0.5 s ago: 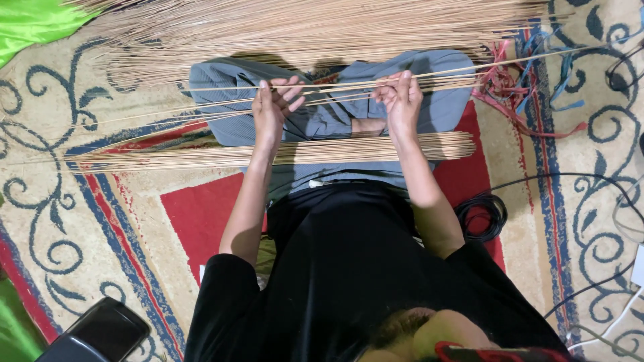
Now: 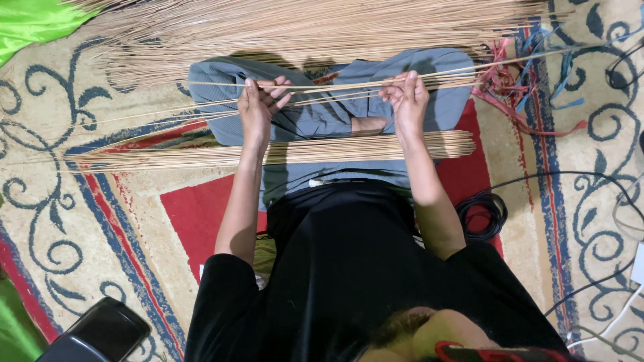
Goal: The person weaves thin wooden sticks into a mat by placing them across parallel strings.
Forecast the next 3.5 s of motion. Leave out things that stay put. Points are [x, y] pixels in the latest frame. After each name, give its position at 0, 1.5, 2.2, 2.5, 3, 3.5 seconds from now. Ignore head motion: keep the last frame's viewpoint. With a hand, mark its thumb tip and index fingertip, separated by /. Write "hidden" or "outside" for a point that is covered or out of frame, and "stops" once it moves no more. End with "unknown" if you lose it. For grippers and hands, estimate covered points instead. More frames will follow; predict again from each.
left hand: [244, 81]/[269, 84] [203, 82]/[227, 80] [255, 87]/[258, 81] [282, 89]/[293, 86] [282, 94]/[290, 89] [283, 101]/[295, 98]
right hand: [418, 73]/[400, 77] [434, 78]/[417, 80] [448, 73]/[438, 72] [428, 74]/[414, 78] [410, 81]/[397, 87] [394, 96]/[393, 89]

